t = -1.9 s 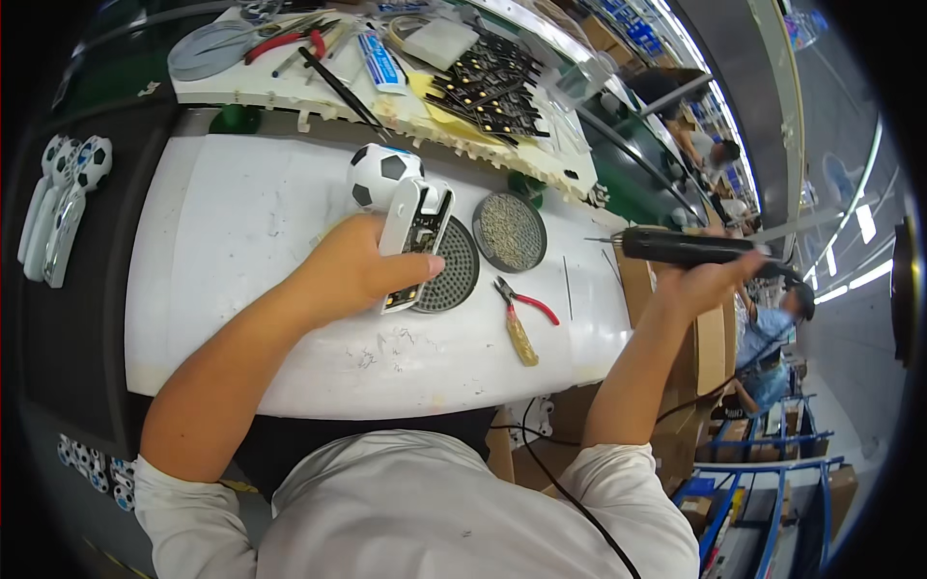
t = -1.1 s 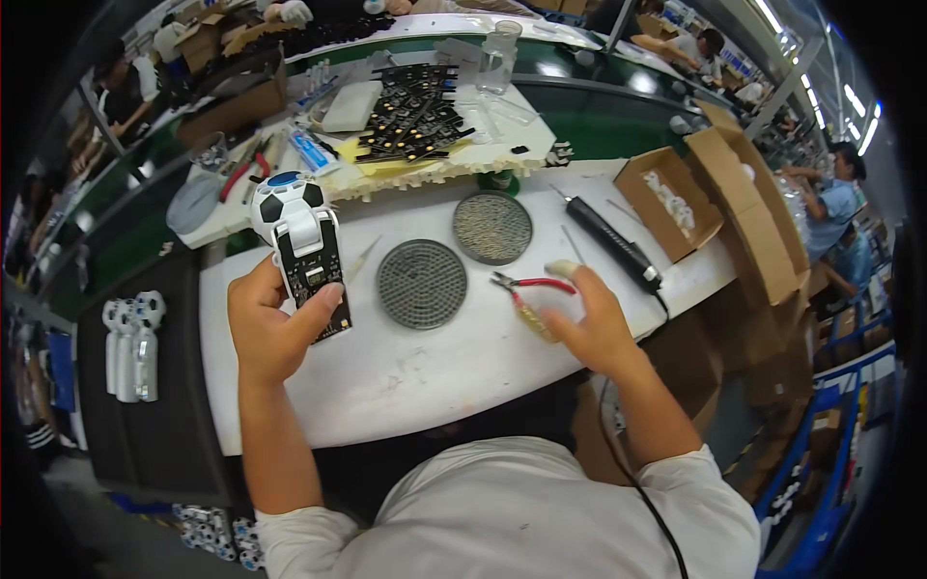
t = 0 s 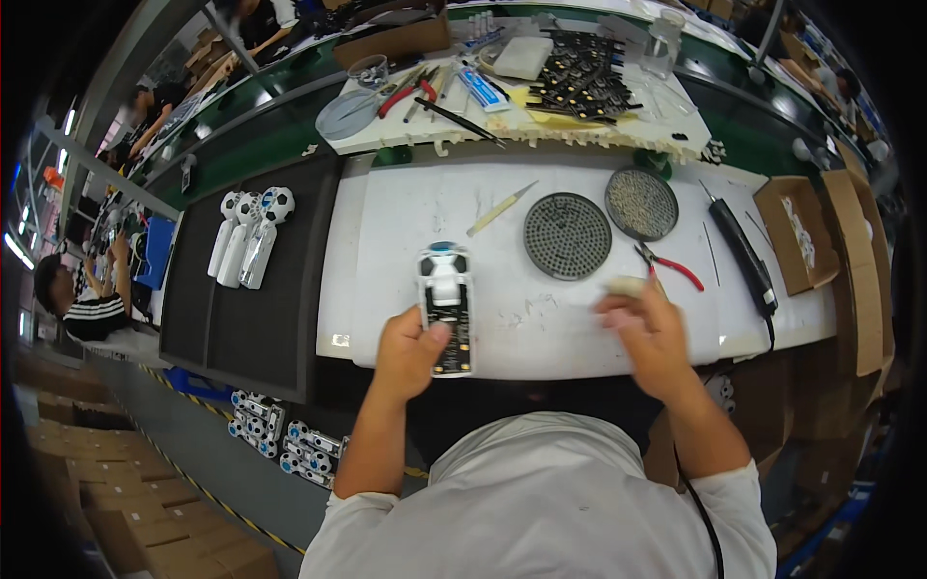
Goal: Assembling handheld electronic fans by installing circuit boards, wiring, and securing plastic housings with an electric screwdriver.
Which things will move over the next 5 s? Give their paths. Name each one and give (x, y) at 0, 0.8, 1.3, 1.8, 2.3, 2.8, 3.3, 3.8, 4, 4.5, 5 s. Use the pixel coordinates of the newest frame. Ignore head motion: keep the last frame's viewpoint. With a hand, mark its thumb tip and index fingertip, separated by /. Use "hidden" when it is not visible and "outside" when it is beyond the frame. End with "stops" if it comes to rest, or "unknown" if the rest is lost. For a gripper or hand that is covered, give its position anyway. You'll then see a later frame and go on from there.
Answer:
soccer-ball fan head: (443, 261) (499, 255) (500, 258) (502, 270) (494, 277) (476, 260) (454, 252) (498, 257) (499, 257) (508, 260) (499, 273)
white fan handle with blue battery: (448, 330) (513, 309) (514, 312) (519, 321) (521, 325) (512, 300) (497, 306) (507, 328) (512, 334) (517, 343) (508, 351)
black circuit board: (449, 336) (518, 318) (517, 327) (523, 332) (529, 336) (524, 311) (489, 320) (486, 339) (489, 347) (486, 362) (490, 383)
red-handled cutting pliers: (660, 271) (660, 271) (660, 271) (660, 271) (660, 271) (660, 271) (660, 271) (655, 273) (672, 274) (594, 368) (551, 401)
left hand: (444, 323)/(455, 322) (513, 323)/(523, 282) (503, 329)/(532, 305) (497, 351)/(536, 324) (493, 354)/(531, 325) (512, 349)/(505, 289) (523, 352)/(446, 277) (522, 341)/(476, 265) (528, 354)/(481, 268) (528, 372)/(478, 273) (532, 390)/(469, 306)
right hand: (616, 321)/(610, 284) (531, 314)/(528, 274) (527, 327)/(533, 290) (536, 341)/(545, 313) (537, 342)/(540, 313) (509, 340)/(530, 282) (502, 362)/(508, 326) (652, 289)/(668, 256) (668, 289)/(683, 257) (613, 416)/(589, 342) (573, 448)/(545, 380)

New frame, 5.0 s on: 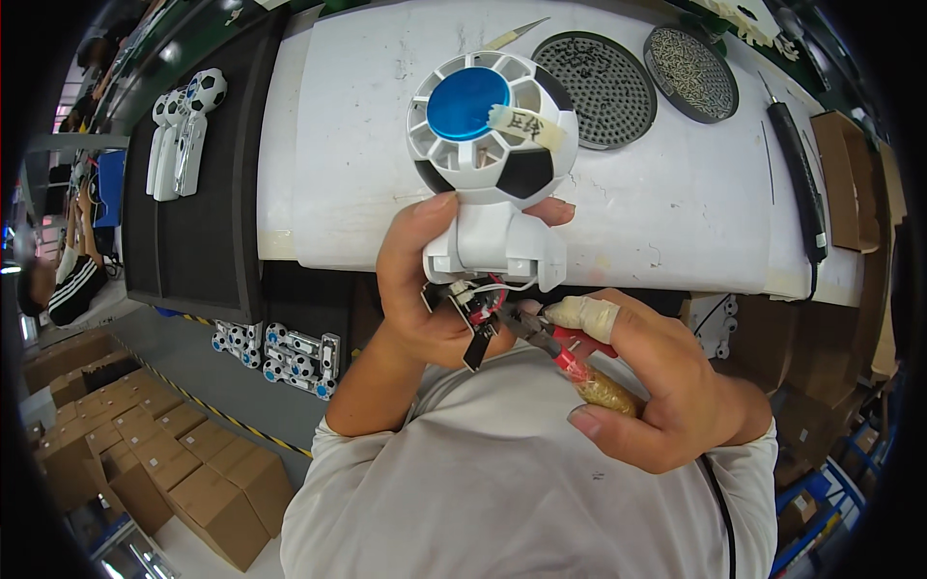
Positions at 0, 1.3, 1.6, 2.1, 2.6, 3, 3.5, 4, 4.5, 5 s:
soccer-ball fan head: (492, 127) (488, 127) (478, 128) (456, 133) (464, 141) (501, 151) (504, 150) (473, 142) (497, 156) (490, 154)
white fan handle with blue battery: (504, 266) (503, 263) (499, 264) (497, 249) (501, 263) (519, 277) (521, 264) (511, 244) (523, 264) (519, 258)
black circuit board: (472, 321) (479, 314) (475, 317) (474, 314) (482, 321) (491, 325) (489, 310) (498, 297) (502, 323) (501, 319)
red-handled cutting pliers: (571, 355) (566, 351) (561, 353) (592, 317) (560, 346) (567, 342) (567, 332) (558, 327) (568, 332) (565, 324)
left hand: (539, 326)/(432, 186) (538, 306)/(451, 193) (537, 299)/(454, 196) (530, 303)/(456, 200) (543, 319)/(450, 211) (524, 319)/(477, 222) (526, 299)/(501, 232) (515, 281)/(497, 236) (526, 302)/(512, 258) (519, 302)/(514, 262)
right hand: (590, 418)/(561, 313) (599, 420)/(555, 323) (589, 416)/(546, 323) (603, 382)/(587, 286) (589, 407)/(568, 288) (597, 404)/(570, 303) (585, 383)/(573, 304) (583, 378)/(568, 299) (604, 395)/(570, 296) (588, 374)/(587, 301)

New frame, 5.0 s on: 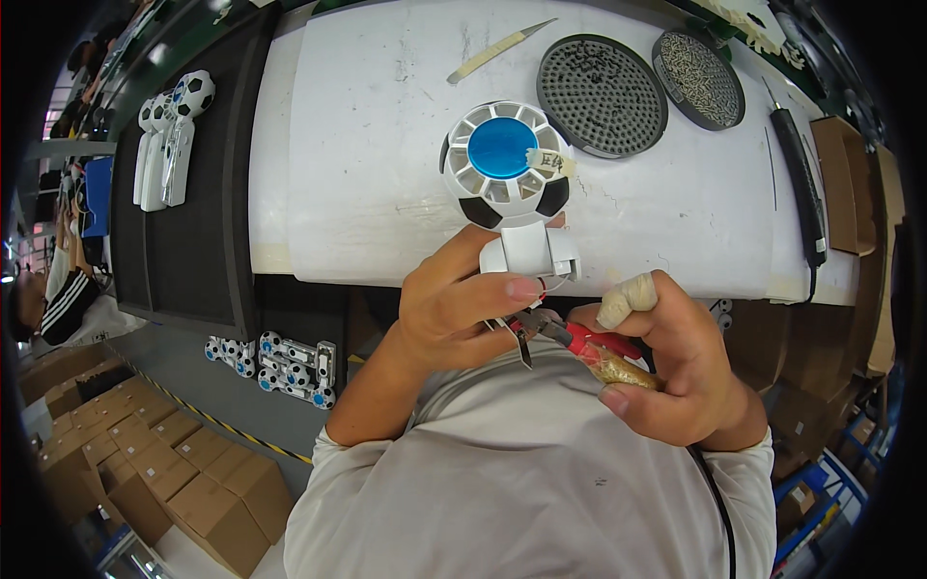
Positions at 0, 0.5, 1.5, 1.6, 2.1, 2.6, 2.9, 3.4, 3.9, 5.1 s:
soccer-ball fan head: (505, 164) (489, 156) (460, 136) (469, 143) (487, 147) (483, 145) (472, 146) (509, 128) (567, 137) (598, 234)
white fan handle with blue battery: (536, 274) (528, 259) (522, 233) (529, 239) (538, 246) (535, 241) (545, 227) (564, 227) (627, 217) (587, 337)
black circuit board: (519, 337) (512, 322) (495, 301) (508, 312) (517, 322) (515, 310) (523, 294) (514, 248) (326, 155) (306, 151)
black electric screwdriver: (800, 182) (800, 182) (800, 182) (800, 182) (800, 182) (800, 182) (800, 182) (800, 182) (800, 182) (801, 220)
red-handled cutting pliers: (588, 345) (586, 340) (604, 348) (592, 354) (584, 343) (579, 335) (590, 321) (732, 188) (738, 192) (738, 192)
left hand: (533, 316)/(535, 281) (545, 310)/(517, 265) (536, 303)/(507, 234) (539, 303)/(526, 245) (549, 320)/(540, 265) (528, 294)/(527, 259) (532, 287)/(529, 246) (547, 278)/(543, 188) (357, 187)/(308, 96) (605, 359)/(632, 294)
right hand: (607, 390)/(607, 319) (600, 391)/(603, 324) (629, 420)/(629, 349) (620, 412)/(609, 350) (614, 398)/(600, 344) (600, 387)/(601, 334) (610, 378)/(607, 327) (713, 225)/(751, 177) (596, 238)/(656, 135) (786, 262)/(803, 225)

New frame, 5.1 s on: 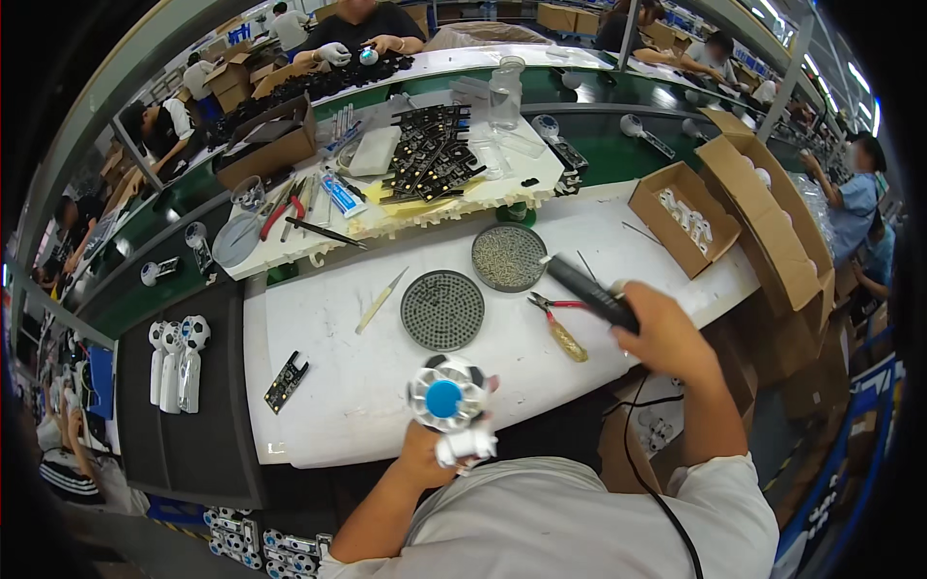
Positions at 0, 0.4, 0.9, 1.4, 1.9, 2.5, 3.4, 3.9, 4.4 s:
soccer-ball fan head: (448, 394) (410, 364) (412, 324) (429, 360) (447, 358) (448, 355) (424, 371) stops
white fan handle with blue battery: (465, 450) (442, 430) (455, 403) (466, 411) (466, 428) (468, 418) (467, 419) (461, 421) (469, 424)
black electric screwdriver: (605, 301) (491, 380) (534, 361) (576, 455) (543, 463) (533, 437) (488, 425) (504, 414) (498, 423)
left hand: (478, 457)/(488, 418) (472, 425)/(454, 371) (451, 395)/(468, 359) (470, 409)/(483, 391) (452, 406)/(490, 391) (454, 397)/(488, 390) (464, 410)/(480, 400) (453, 404)/(473, 395) (460, 405)/(479, 400)
right hand: (619, 333)/(620, 299) (504, 417)/(490, 386) (530, 378)/(509, 317) (684, 550)/(732, 437) (623, 569)/(680, 468) (633, 541)/(660, 419) (606, 547)/(546, 408) (623, 544)/(601, 390) (599, 553)/(590, 405)

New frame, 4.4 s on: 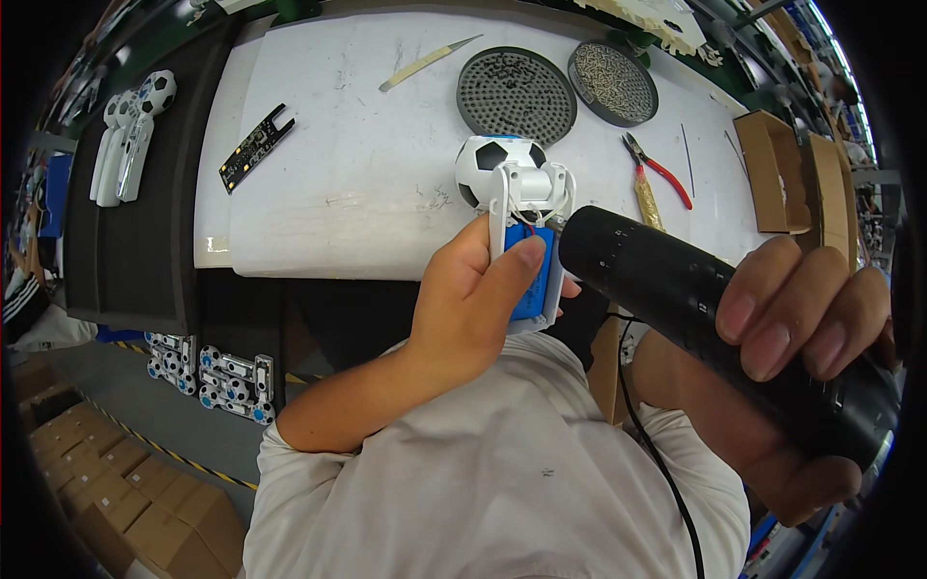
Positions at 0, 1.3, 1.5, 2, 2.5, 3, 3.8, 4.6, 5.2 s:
soccer-ball fan head: (498, 166) (498, 163) (497, 165) (510, 176) (499, 179) (500, 173) (476, 157) (466, 158) (474, 158)
white fan handle with blue battery: (529, 268) (538, 264) (531, 264) (549, 272) (545, 269) (547, 264) (511, 259) stops
black electric screwdriver: (721, 318) (727, 340) (739, 355) (741, 340) (721, 345) (736, 330) (739, 304) (722, 289) (731, 297)
left hand: (533, 235)/(550, 236) (545, 239)/(559, 239) (541, 236)/(556, 234) (557, 264)/(564, 259) (556, 273)/(550, 265) (557, 270)/(545, 258) (521, 243)/(535, 231) (520, 253)/(523, 239) (523, 258)/(531, 239)
right hand: (748, 565)/(888, 374) (754, 555)/(876, 365) (749, 568)/(865, 418) (754, 565)/(862, 428) (744, 565)/(860, 406) (748, 563)/(847, 437) (778, 542)/(869, 384) (769, 554)/(864, 348) (785, 540)/(862, 375)

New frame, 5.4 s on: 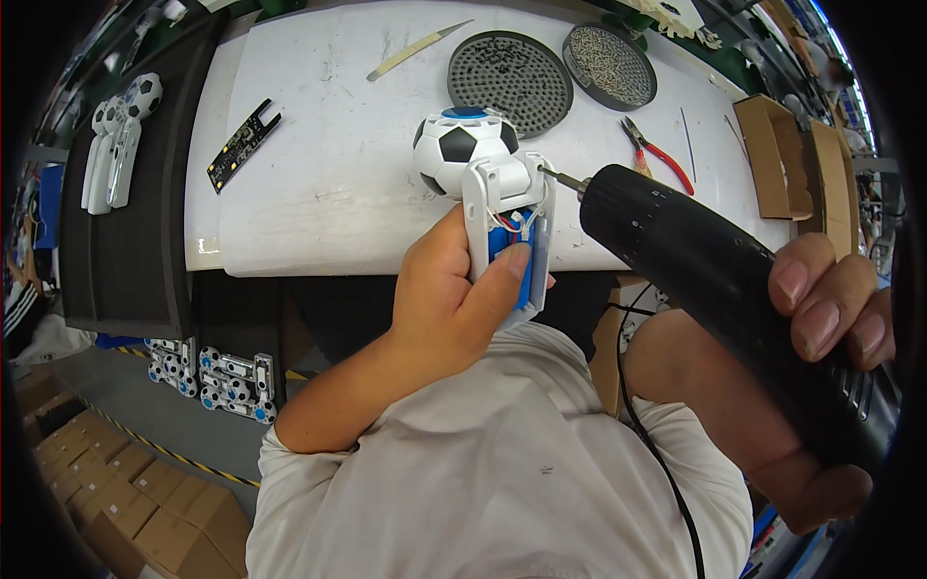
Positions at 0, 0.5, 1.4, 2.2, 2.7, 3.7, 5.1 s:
soccer-ball fan head: (463, 149) (469, 149) (472, 160) (496, 189) (581, 238) (590, 166) (592, 199)
white fan handle with blue battery: (510, 258) (516, 256) (508, 255) (473, 299) (483, 319) (383, 193) (379, 172)
black electric screwdriver: (739, 289) (741, 306) (734, 293) (737, 158) (728, 167) stops
left hand: (520, 251)/(529, 226) (520, 255)/(522, 233) (508, 253)/(512, 236) (492, 320)/(497, 253) (492, 380)/(530, 295) (391, 226)/(374, 166) (353, 178)/(378, 148)
right hand: (791, 546)/(875, 379) (774, 557)/(867, 405) (787, 523)/(863, 329) (772, 187)/(759, 175) (604, 257)/(551, 187) (594, 168)/(577, 119) (599, 213)/(587, 155)

